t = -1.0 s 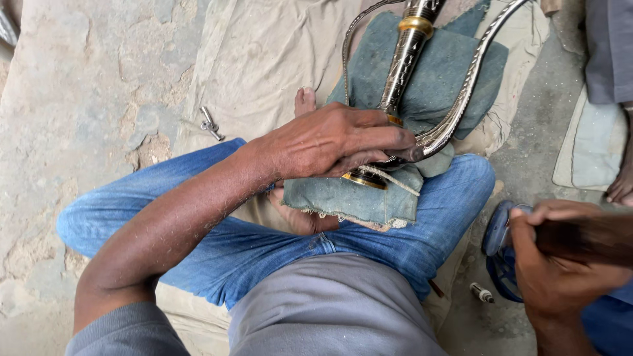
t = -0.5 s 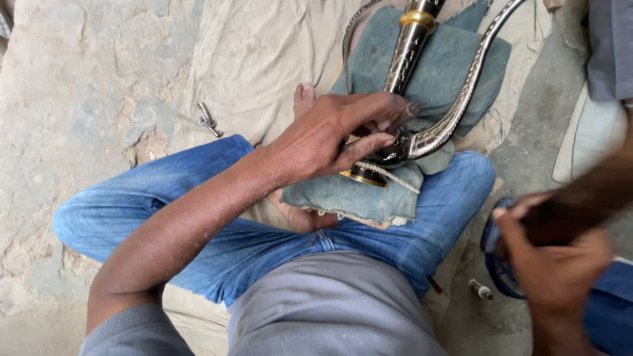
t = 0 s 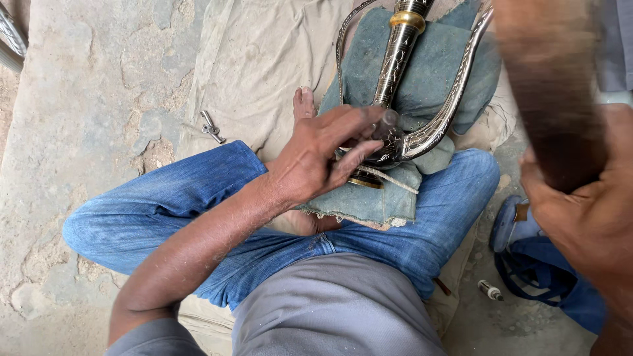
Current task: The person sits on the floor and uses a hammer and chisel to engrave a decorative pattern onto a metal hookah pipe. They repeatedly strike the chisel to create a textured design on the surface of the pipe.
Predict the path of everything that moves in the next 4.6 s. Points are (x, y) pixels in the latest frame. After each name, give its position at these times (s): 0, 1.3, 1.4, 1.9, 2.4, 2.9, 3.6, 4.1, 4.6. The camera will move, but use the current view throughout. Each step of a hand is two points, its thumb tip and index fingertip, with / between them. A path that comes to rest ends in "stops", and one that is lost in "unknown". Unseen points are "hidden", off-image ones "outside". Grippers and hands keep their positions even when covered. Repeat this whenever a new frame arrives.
wooden mallet stick: (549, 84) (462, 158) (590, 127) (474, 146) (496, 164) (589, 182) (571, 218) (567, 187) (512, 160)
small dark metal chisel: (384, 127) (376, 156) (390, 142) (402, 141) (408, 141) (407, 140) (410, 166) (428, 131) (436, 136)
left hand: (378, 148)/(384, 118) (371, 159)/(383, 143) (383, 156)/(393, 135) (391, 156)/(410, 129) (388, 157)/(409, 132) (385, 157)/(407, 131) (374, 168)/(417, 155) (413, 147)/(438, 120) (410, 146)/(443, 121)
right hand: (531, 170)/(552, 136) (530, 201)/(546, 177) (523, 187)/(541, 179) (518, 183)/(544, 160) (515, 203)/(542, 192) (509, 202)/(528, 205) (502, 206)/(517, 203) (508, 212)/(544, 193) (506, 207)/(521, 189)

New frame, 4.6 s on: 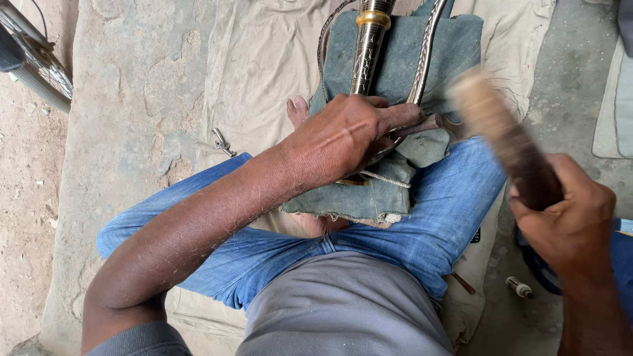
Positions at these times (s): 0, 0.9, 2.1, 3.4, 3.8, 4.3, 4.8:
wooden mallet stick: (509, 143) (555, 127) (522, 130) (567, 84) (583, 84) (529, 119) (584, 80)
small dark metal chisel: (415, 128) (411, 125) (406, 125) (404, 126) (405, 125) (398, 122) (397, 121)
left hand: (391, 140)/(420, 112) (391, 138)/(420, 110) (387, 141)/(422, 107) (389, 148)/(415, 107) (388, 147)/(413, 103) (386, 147)/(406, 101) (385, 146)/(407, 101)
right hand: (509, 193)/(522, 172) (507, 185)/(521, 170) (520, 175)/(528, 166) (521, 148)/(528, 133) (522, 148)/(531, 135) (534, 144)/(545, 131) (535, 145)/(543, 137)

